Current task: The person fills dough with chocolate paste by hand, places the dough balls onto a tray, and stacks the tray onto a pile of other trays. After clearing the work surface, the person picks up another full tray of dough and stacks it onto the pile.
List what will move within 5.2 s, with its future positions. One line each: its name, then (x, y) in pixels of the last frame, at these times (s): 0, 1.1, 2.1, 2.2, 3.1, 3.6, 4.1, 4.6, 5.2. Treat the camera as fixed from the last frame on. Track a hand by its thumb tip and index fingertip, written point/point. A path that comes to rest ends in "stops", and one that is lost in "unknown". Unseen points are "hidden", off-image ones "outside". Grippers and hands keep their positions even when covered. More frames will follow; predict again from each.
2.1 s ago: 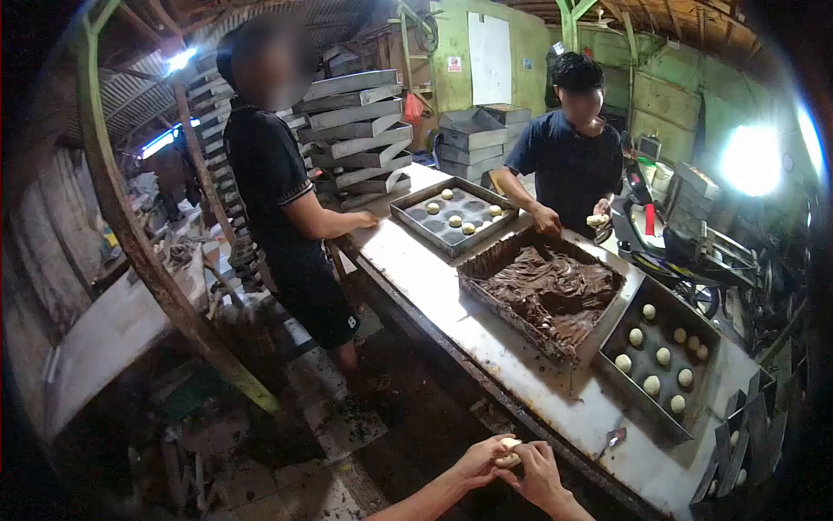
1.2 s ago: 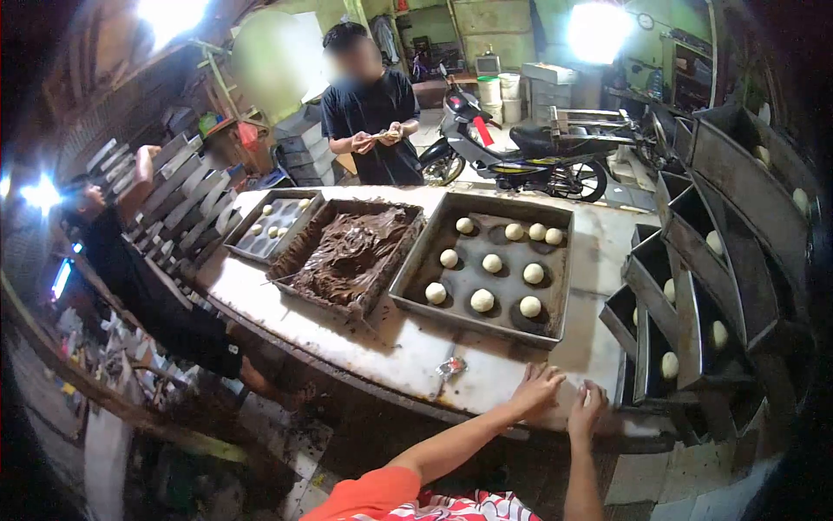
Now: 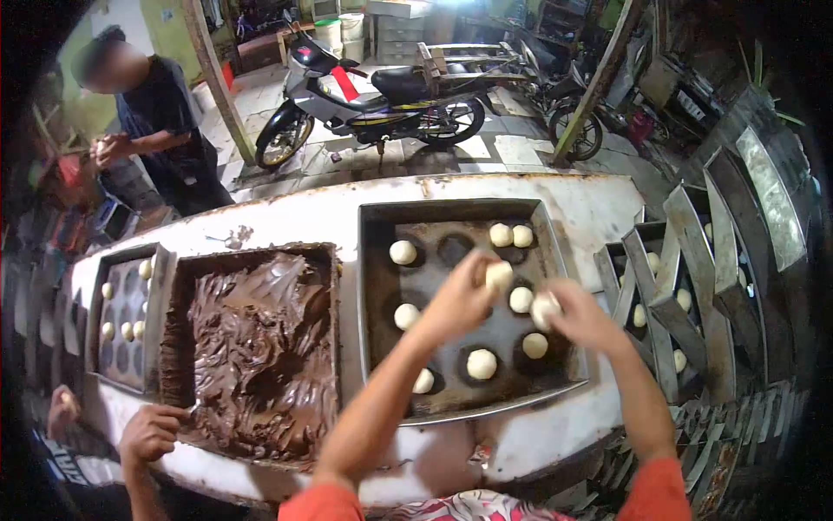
chocolate-covered spoon: hidden hidden (264, 462) (264, 409) (348, 445) (371, 460) stops
pale dough ball: (545, 309) (456, 248) stops
pale dough ball: (498, 275) outside outside outside (259, 517) (484, 513) (549, 442) (563, 439) (591, 356)
pale dough ball: (501, 234) (595, 400) (588, 392) stops
pale dough ball: (522, 236) (607, 397) (600, 399) stops
left hand: (498, 284)/(496, 261) outside/(493, 517) outside/(350, 511) outside/(318, 512) outside/(233, 487) (477, 510)/(450, 485) (558, 448)/(553, 427) (439, 470)/(454, 457) (406, 411)/(383, 389)
right hand: (548, 311)/(542, 286) (589, 413)/(600, 390) (280, 471)/(281, 463) (277, 415)/(281, 408) (363, 459)/(351, 449) outside (570, 452)/(567, 448) (558, 434)/(562, 432) (593, 364)/(591, 333)

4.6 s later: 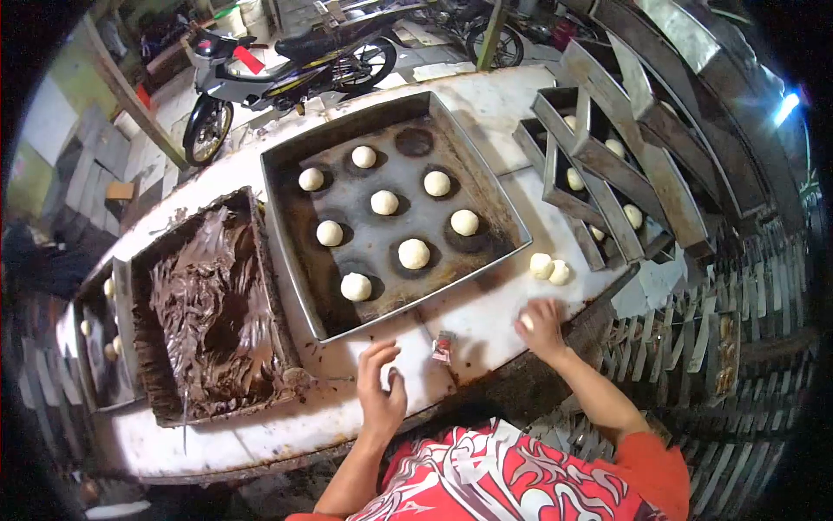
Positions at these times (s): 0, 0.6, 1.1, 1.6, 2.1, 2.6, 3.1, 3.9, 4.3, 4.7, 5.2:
metal baking tray with nine spaced buns: (387, 211) (387, 211) (384, 206) (435, 151) (755, 58) (732, 97) (698, 46) (698, 46) hidden hidden hidden
small red and silver foil packet: (444, 348) (444, 348) (444, 348) (444, 348) (444, 348) (444, 348) (444, 348) (452, 374) (474, 502) hidden hidden
pale dough ball: (363, 158) (363, 158) (363, 158) (399, 49) hidden (727, 42) hidden hidden hidden hidden hidden
pale dough ball: (530, 320) (503, 203) (432, 124) (562, 34) hidden (744, 63) hidden hidden hidden hidden hidden
left hand: (389, 370)/(396, 348) (334, 309)/(306, 292) (313, 306)/(298, 301) (235, 386)/(198, 344) unknown
right hand: (522, 316)/(525, 312) (509, 211)/(496, 179) (496, 156)/(504, 141) (665, 232)/(646, 178) unknown

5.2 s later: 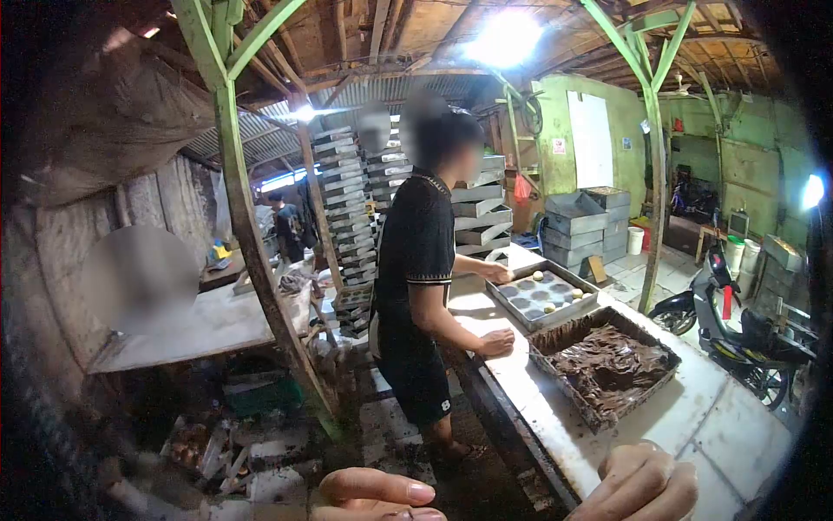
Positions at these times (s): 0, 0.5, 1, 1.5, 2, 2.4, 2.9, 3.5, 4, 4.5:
small red and silver foil packet: hidden hidden hidden (709, 364) (613, 476) (628, 483) hidden hidden hidden hidden
left hand: outside (456, 501)/(429, 475) (679, 399)/(679, 380) (688, 372)/(690, 358) (573, 493)/(571, 479) (505, 520)/(496, 510) outside (240, 466)/(239, 468) (196, 378)/(195, 378) (203, 344)/(197, 340)
right hand: outside (517, 517)/(542, 515) (707, 387)/(718, 379) (714, 366)/(720, 360) (625, 474)/(626, 476) (637, 476)/(640, 474) (431, 504)/(440, 498) (275, 421)/(281, 423) (215, 368)/(217, 368) (244, 304)/(245, 310)

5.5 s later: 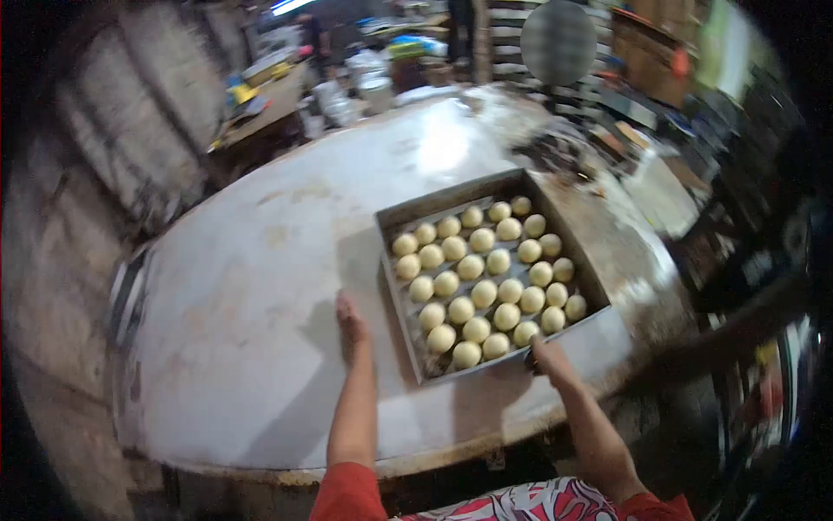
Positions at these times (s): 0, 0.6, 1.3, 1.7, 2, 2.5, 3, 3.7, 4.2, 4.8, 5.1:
metal tray packed with dough balls: (487, 276) (533, 331) (693, 478) hidden hidden hidden hidden hidden hidden hidden hidden
left hand: (343, 282)/(338, 277) (427, 344)/(422, 333) (675, 455)/(673, 453) (755, 473)/(757, 462) unknown
right hand: (528, 318)/(526, 341) (562, 400)/(565, 395) outside unknown

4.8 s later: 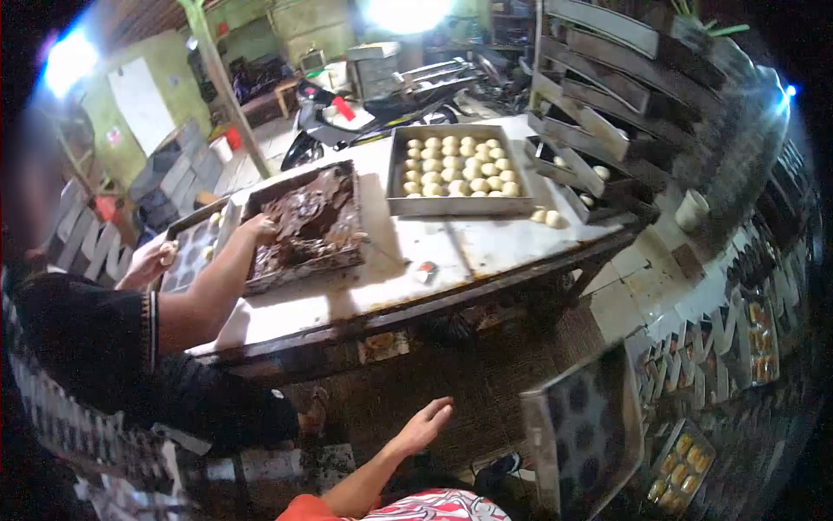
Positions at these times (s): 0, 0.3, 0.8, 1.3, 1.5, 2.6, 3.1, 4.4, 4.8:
baking tray with dark round marks: (586, 436) (506, 309) (460, 142) (441, 133) (436, 142) stops
chocolate-covered spoon: hidden hidden hidden hidden hidden (387, 231) (317, 226) (367, 237) (371, 244)
pale dough ball: (553, 219) (553, 219) (553, 219) (553, 219) (553, 219) (464, 305) (389, 288) (355, 293) (391, 316)
left hand: (450, 406)/(450, 398) (373, 385)/(387, 371) (387, 209)/(386, 210) (406, 160)/(404, 162) (388, 161)/(379, 160) (465, 296)/(450, 284) (366, 275)/(358, 261) (343, 270)/(327, 273) (377, 302)/(371, 297)
right hand: (574, 502)/(573, 503) (604, 415)/(613, 409) (598, 214)/(594, 206) (562, 226)/(562, 227) (555, 210)/(562, 208) (432, 258)/(425, 250) (331, 229)/(327, 227) (378, 240)/(368, 235) (392, 304)/(382, 291)

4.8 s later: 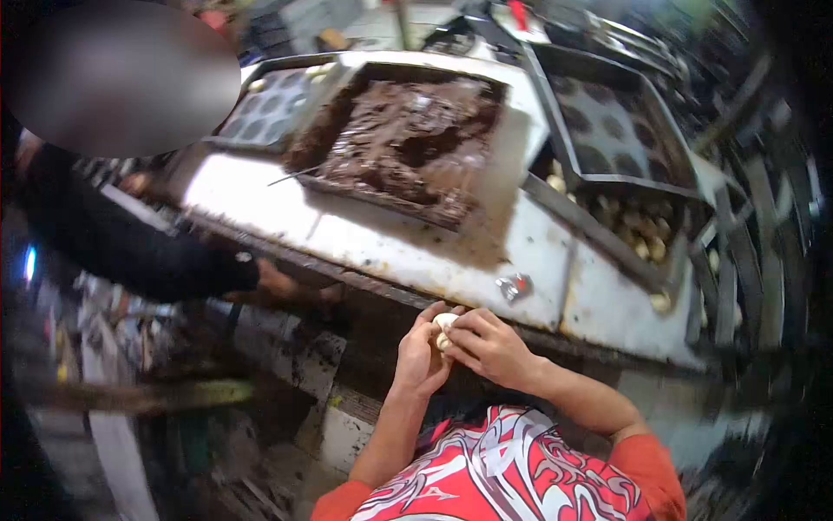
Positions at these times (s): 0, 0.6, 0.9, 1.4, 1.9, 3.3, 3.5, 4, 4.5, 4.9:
chocolate-covered spoon: (477, 216) (478, 229) (478, 229) (478, 229) (478, 229) (479, 220) (435, 180) (407, 157) (482, 206) (508, 229)
pale dough ball: (661, 301) (661, 301) (661, 301) (661, 301) hidden (441, 299) (464, 268) (415, 254) (424, 257) (505, 331)
pale dough ball: (445, 331) (609, 310) (613, 311) (594, 338) (632, 192) (593, 157) stops
left hand: (438, 320)/(437, 298) (640, 309)/(638, 286) (605, 352)/(615, 323) (572, 296)/(572, 294) (512, 280)/(517, 279) (438, 278)/(436, 263) (435, 232)/(442, 220) (377, 219)/(382, 202) (404, 249)/(402, 211) (527, 329)/(515, 293)
right hand: (451, 347)/(450, 327) (625, 348)/(626, 336) (627, 297)/(630, 290) (599, 318)/(604, 315) (635, 173)/(637, 157) (479, 229)/(483, 221) (437, 185)/(438, 181) (431, 162)/(432, 162) (492, 218)/(489, 208) (526, 292)/(517, 309)

